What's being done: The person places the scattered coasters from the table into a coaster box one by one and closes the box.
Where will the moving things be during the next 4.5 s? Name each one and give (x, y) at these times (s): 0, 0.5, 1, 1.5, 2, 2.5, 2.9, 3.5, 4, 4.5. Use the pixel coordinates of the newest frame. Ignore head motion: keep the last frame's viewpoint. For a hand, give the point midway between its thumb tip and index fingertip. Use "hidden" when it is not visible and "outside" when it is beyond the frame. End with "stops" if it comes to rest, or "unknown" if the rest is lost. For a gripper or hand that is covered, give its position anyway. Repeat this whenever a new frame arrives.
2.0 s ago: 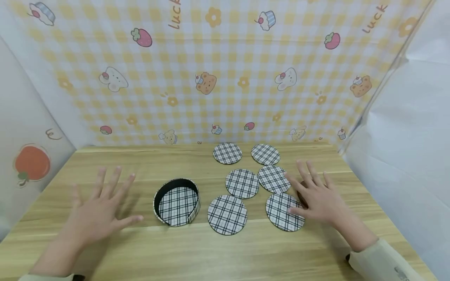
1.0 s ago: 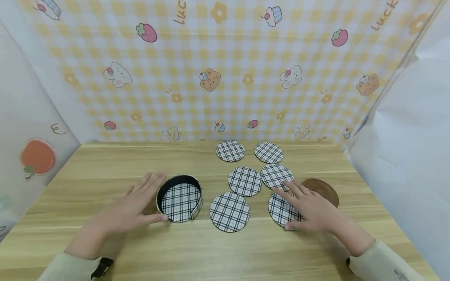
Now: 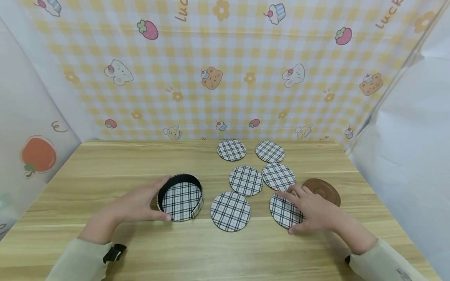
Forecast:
round black-and-white plaid coaster: (288, 210) (287, 209) (284, 206) (275, 201) (259, 196) (237, 192) (214, 191) (184, 194) (179, 197) (179, 198)
right hand: (280, 212) (282, 213) (279, 209) (268, 204) (253, 200) (231, 196) (207, 196) (179, 199) (173, 202) (173, 202)

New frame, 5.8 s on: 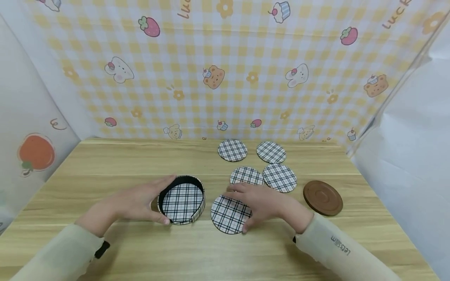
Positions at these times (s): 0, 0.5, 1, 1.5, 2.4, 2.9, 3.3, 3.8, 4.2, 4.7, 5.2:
round black-and-white plaid coaster: (231, 213) (230, 211) (232, 210) (231, 206) (216, 199) (197, 199) (186, 199) (180, 199) (182, 200) stops
right hand: (229, 213) (229, 215) (231, 214) (231, 210) (215, 203) (197, 203) (186, 202) (180, 202) (179, 201) (181, 199) (201, 193)

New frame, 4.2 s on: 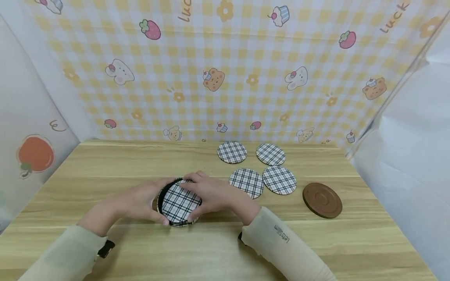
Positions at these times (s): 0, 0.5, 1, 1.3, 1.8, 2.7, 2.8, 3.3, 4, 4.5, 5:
round black-and-white plaid coaster: (246, 183) (246, 183) (246, 183) (246, 183) (246, 183) (245, 183) (245, 183) (245, 184) (245, 185) (239, 186) (229, 188)
right hand: (179, 203) (181, 200) (201, 194) (217, 190) (239, 185) (242, 187) unknown

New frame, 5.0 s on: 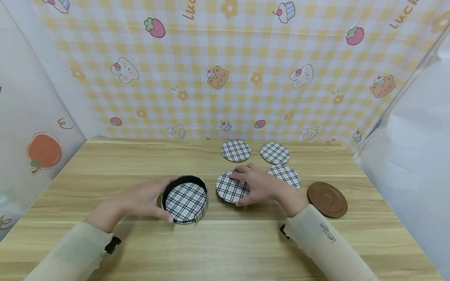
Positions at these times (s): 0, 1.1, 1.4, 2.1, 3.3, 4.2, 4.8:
round black-and-white plaid coaster: (233, 187) (201, 189) (190, 192) (181, 197) (185, 201) stops
right hand: (229, 190) (198, 194) (187, 197) (178, 202) (198, 195) (252, 185) (272, 180)

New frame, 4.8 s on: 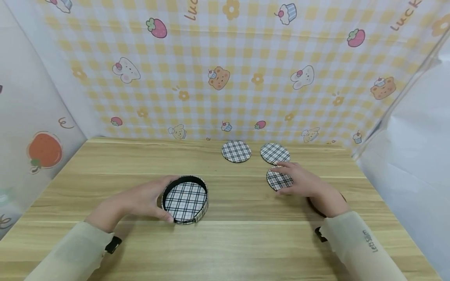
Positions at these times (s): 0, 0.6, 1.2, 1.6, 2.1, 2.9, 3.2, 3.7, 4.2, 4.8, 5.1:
round black-and-white plaid coaster: (281, 179) (283, 179) (281, 183) (280, 181) (277, 179) (255, 177) (243, 178) (223, 181) (198, 188) (185, 196) (182, 197)
right hand: (272, 181) (279, 183) (278, 185) (278, 185) (273, 182) (251, 180) (240, 182) (219, 186) (195, 193) (181, 201) (179, 203)

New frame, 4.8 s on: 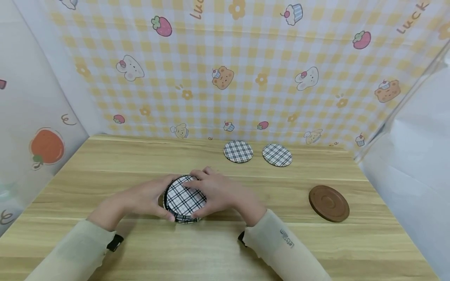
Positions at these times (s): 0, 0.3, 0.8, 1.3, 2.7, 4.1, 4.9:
round black-and-white plaid coaster: (238, 151) (238, 151) (238, 151) (238, 151) (238, 151) (237, 153) (243, 161)
right hand: (183, 201) (181, 203) (180, 203) (191, 196) (239, 156) (233, 158) (240, 166)

